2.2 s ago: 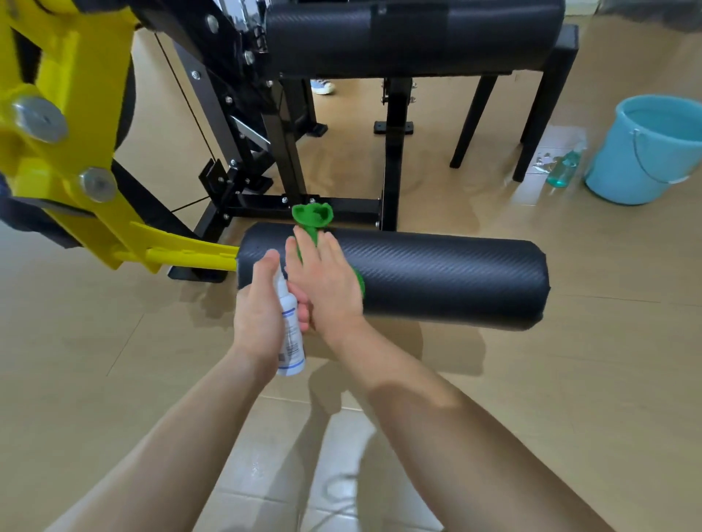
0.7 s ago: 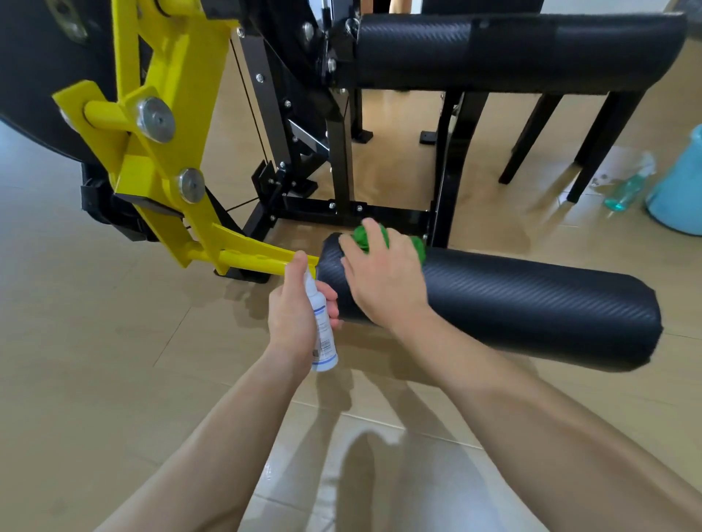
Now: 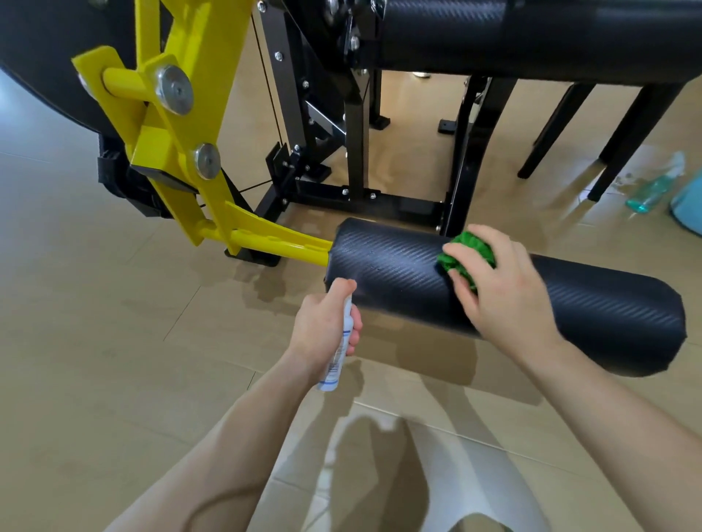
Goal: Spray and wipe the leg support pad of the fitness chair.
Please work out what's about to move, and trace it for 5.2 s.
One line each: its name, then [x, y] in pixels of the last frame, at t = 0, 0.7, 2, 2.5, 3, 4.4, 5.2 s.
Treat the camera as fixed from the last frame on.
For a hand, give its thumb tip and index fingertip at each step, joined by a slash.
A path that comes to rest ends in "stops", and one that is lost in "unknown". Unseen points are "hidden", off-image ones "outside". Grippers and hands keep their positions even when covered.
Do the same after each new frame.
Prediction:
white spray bottle: [341, 343] [316, 329] [609, 375] [481, 344] [412, 334] [494, 343] [598, 374]
green towel: [467, 257] [426, 285] outside [522, 275] [538, 263] [588, 343] outside
left hand: [353, 282]/[358, 326] [304, 259]/[328, 306] [633, 302]/[638, 363] [486, 266]/[501, 326] [404, 262]/[424, 317] [495, 266]/[511, 327] [626, 307]/[627, 360]
right hand: [457, 274]/[454, 247] [437, 306]/[417, 305] [701, 401]/outside [481, 285]/[483, 267] [519, 269]/[517, 258] [581, 374]/[582, 352] outside

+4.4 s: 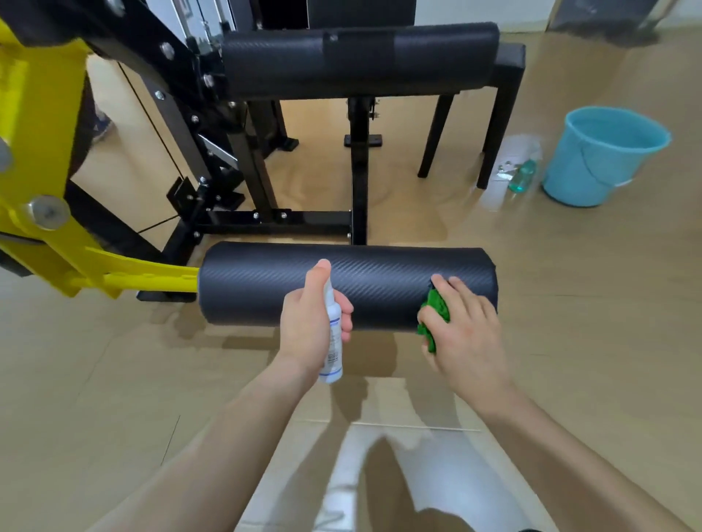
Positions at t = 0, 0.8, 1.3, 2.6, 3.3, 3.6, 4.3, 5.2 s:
white spray bottle: [332, 332] [426, 340] [302, 335] [232, 347] [146, 356] [180, 343] [207, 318] [166, 212]
green towel: [434, 315] [507, 315] [359, 272] [379, 282] [264, 273] [301, 287] [342, 298] [413, 297]
left hand: [323, 265]/[346, 315] [438, 279]/[444, 323] [307, 267]/[323, 320] [243, 286]/[245, 329] [142, 285]/[163, 330] [180, 273]/[198, 320] [208, 249]/[226, 298] [199, 122]/[205, 197]
right hand: [434, 342]/[431, 324] [505, 323]/[510, 300] [361, 282]/[358, 269] [357, 289]/[352, 260] [233, 284]/[231, 267] [301, 291]/[289, 266] [329, 301]/[320, 280] [399, 282]/[399, 243]

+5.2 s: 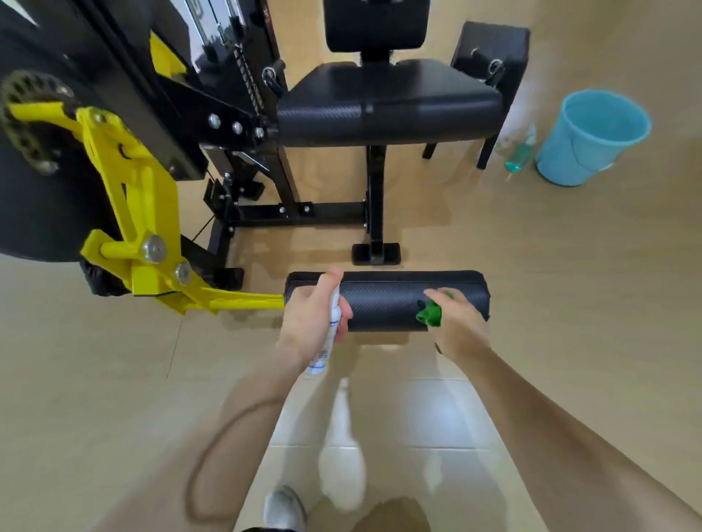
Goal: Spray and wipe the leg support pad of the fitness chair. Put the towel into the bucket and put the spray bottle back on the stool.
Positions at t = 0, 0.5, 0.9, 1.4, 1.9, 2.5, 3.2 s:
white spray bottle: [330, 329] outside outside outside outside outside [511, 3]
green towel: [433, 313] outside outside outside outside outside outside
left hand: [333, 271]/[347, 319] outside outside outside outside outside outside
right hand: [431, 323]/[429, 293] outside outside outside outside outside [509, 9]/[503, 6]

